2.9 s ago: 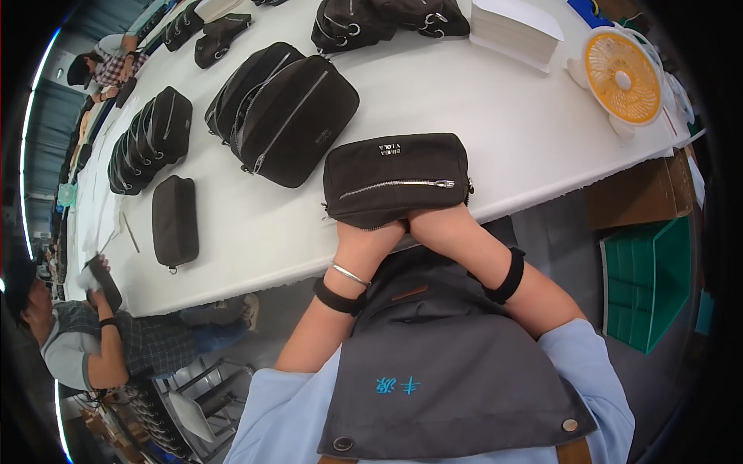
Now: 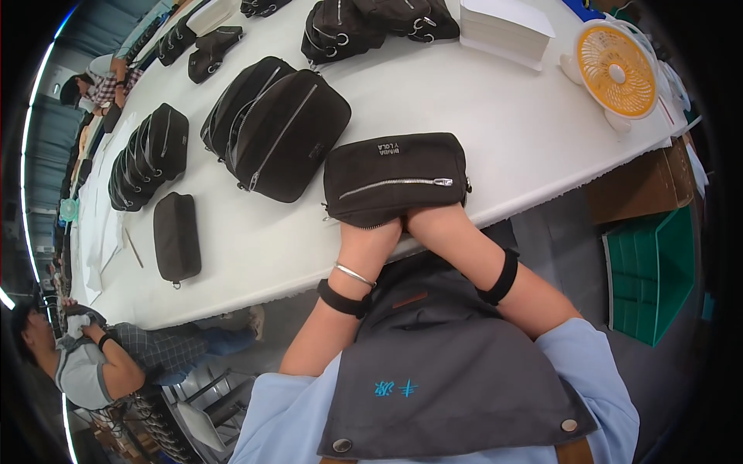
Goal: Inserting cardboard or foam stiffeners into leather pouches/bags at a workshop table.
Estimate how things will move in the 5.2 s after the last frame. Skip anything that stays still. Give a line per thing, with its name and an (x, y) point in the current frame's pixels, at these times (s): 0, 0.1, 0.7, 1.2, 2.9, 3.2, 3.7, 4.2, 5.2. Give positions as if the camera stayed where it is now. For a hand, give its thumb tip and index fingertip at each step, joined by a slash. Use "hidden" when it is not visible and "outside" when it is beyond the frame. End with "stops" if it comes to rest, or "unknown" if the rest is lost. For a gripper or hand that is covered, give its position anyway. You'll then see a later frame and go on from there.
dark brown zippered pouch: (395, 177) (395, 179) (394, 178) (395, 175) (383, 141) (385, 144) (389, 157) (389, 161) (393, 164)
white stiffener sheet: hidden hidden hidden hidden (349, 190) (346, 195) (341, 202) (337, 209) hidden
left hand: (393, 199)/(401, 181) (395, 200)/(402, 181) (398, 202)/(404, 182) (398, 201)/(404, 180) (335, 188)/(311, 177) (335, 186)/(315, 173) (323, 205)/(316, 177) (337, 219)/(312, 183) (339, 229)/(344, 220)

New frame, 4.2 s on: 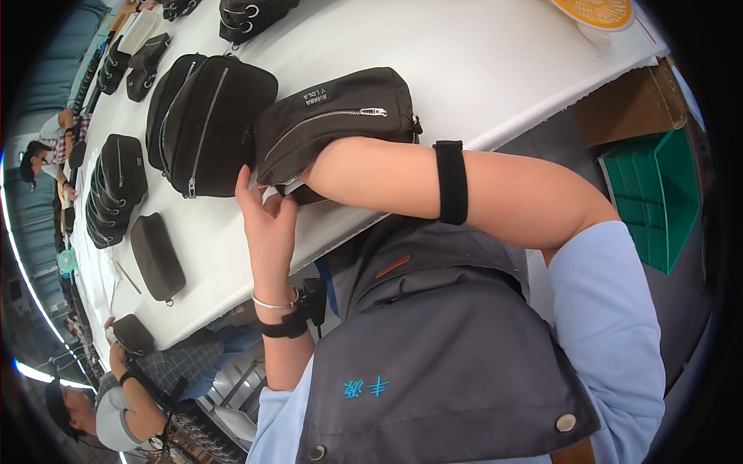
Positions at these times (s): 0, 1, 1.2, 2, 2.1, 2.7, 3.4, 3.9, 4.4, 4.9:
dark brown zippered pouch: (333, 122) (335, 124) (336, 124) (336, 128) (336, 130) (336, 132) (333, 126) (347, 108) (355, 98) (353, 107)
white stiffener sheet: (291, 187) hidden hidden hidden hidden hidden (367, 149) (409, 96) (408, 95) (407, 113)
left hand: (289, 199)/(257, 168) (292, 209)/(295, 200) (291, 210)/(291, 203) (310, 215)/(313, 209) (318, 215)/(320, 209) (324, 220)/(329, 207) (331, 164)/(331, 164) (365, 136)/(371, 123) (356, 126)/(359, 114) (364, 119)/(366, 108)
right hand: (337, 176)/(327, 173) (338, 178)/(323, 171) (340, 175)/(321, 165) (351, 175)/(334, 166) (351, 176)/(335, 168) (348, 168)/(340, 161) (397, 146)/(381, 129) (418, 61)/(395, 53) (468, 29)/(448, 16) (450, 92)/(445, 77)

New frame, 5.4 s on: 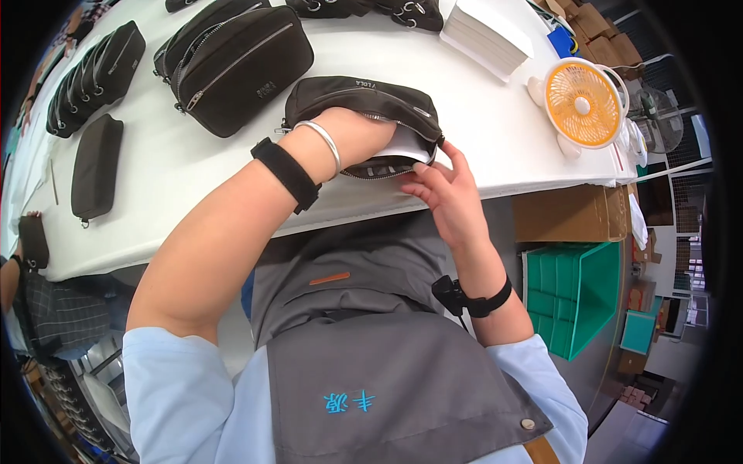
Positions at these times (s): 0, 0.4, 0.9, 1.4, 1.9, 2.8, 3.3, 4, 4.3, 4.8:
white stiffener sheet: (403, 146) (428, 153) (423, 156) (422, 143) (422, 134) (422, 152) (423, 161) (404, 163) (396, 163) (381, 165)
left hand: (376, 133)/(376, 126) (409, 157)/(408, 149) (399, 158)/(401, 150) (404, 142)/(384, 144) (405, 130)/(378, 138) (412, 159)/(403, 159) (406, 174)/(408, 160) (388, 159)/(393, 156) (373, 169)/(373, 157) (366, 194)/(379, 170)
right hand: (420, 162)/(433, 139) (421, 162)/(438, 134) (436, 166)/(441, 161) (427, 152)/(431, 156) (420, 142)/(418, 143) (425, 159)/(436, 173) (429, 166)/(431, 176) (410, 175)/(406, 166) (361, 147)/(356, 144) (370, 143)/(376, 149)

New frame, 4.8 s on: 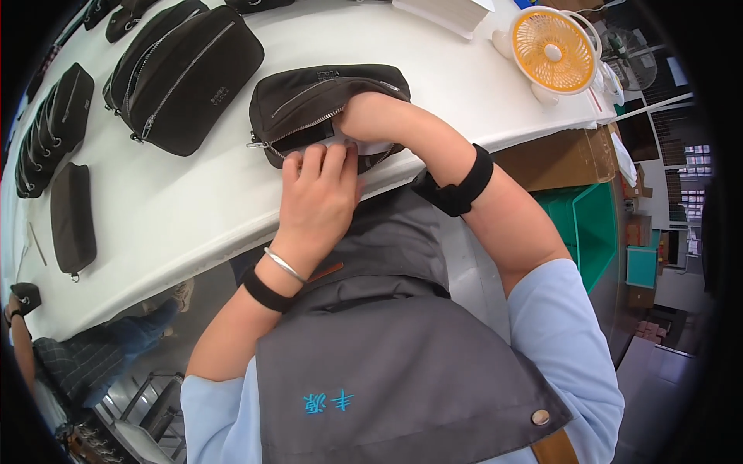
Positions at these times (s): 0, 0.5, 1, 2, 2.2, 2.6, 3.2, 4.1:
white stiffener sheet: (354, 146) (337, 150) (333, 153) (333, 149) (332, 150) (338, 148) (350, 148) (340, 152)
left hand: (344, 181)/(352, 153) (344, 191)/(344, 166) (347, 189)/(346, 170) (355, 196)/(362, 167) (357, 197)/(367, 170) (367, 200)/(380, 175) (374, 200)/(376, 191) (337, 194)/(340, 176)
right hand: (339, 127)/(346, 131) (327, 124)/(336, 129) (328, 133)/(336, 132) (340, 130)/(340, 125) (343, 125)/(339, 117) (343, 125)/(338, 114) (358, 125)/(351, 118) (346, 134)/(342, 125)

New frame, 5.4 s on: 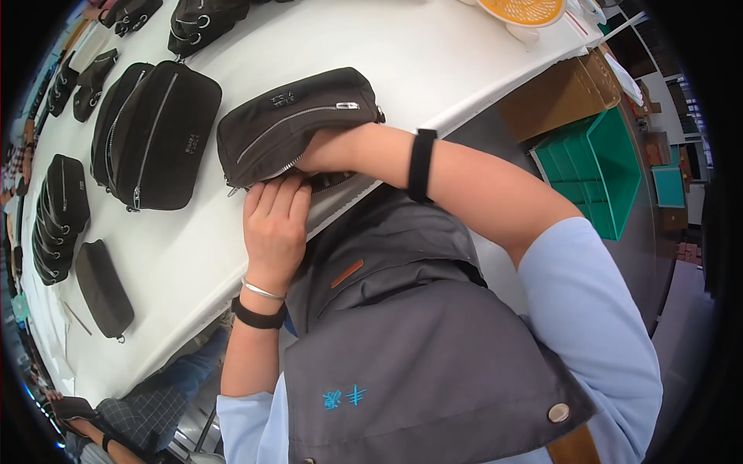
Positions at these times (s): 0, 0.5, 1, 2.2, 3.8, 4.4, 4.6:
dark brown zippered pouch: (297, 126) (289, 132) (293, 131) (294, 134) (311, 163) (289, 146) (283, 140)
left hand: (296, 198)/(303, 186) (310, 197)/(309, 175) (311, 192)/(317, 175) (278, 197)/(274, 183) (325, 212)/(325, 185) (268, 242)/(264, 234) (231, 233)/(216, 217)

